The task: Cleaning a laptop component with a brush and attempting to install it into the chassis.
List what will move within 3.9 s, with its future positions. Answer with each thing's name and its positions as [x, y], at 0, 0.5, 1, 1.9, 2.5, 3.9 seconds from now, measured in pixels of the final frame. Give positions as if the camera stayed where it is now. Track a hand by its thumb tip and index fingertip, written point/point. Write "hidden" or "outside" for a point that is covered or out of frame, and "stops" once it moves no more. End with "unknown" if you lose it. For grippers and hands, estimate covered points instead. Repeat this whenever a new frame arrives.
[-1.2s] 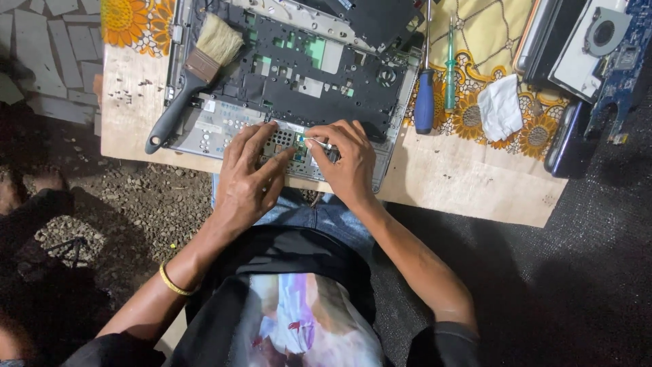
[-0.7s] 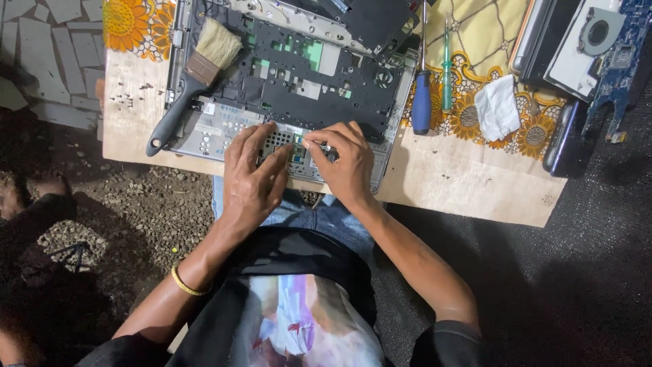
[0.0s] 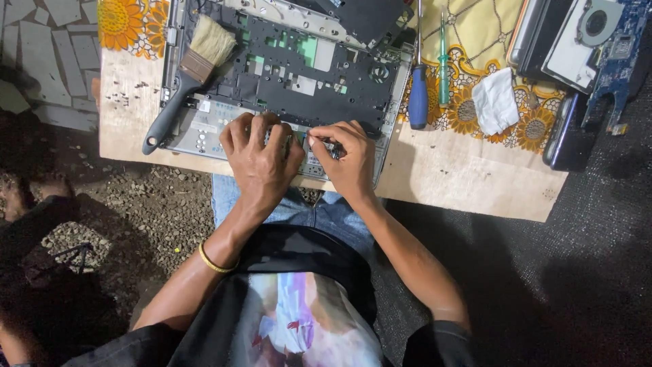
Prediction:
small white ribbon cable: [322, 144] [320, 143] [317, 143] [315, 143] [317, 152] [306, 144]
left hand: [287, 136]/[284, 137] [276, 140]/[278, 138] [275, 140]/[278, 136] [275, 141]/[278, 137] [297, 154]/[299, 153] [294, 155]/[300, 150]
right hand: [311, 136]/[308, 132] [306, 139]/[305, 136] [302, 138]/[302, 136] [302, 141]/[298, 135] [307, 150]/[305, 143] [305, 140]/[301, 140]

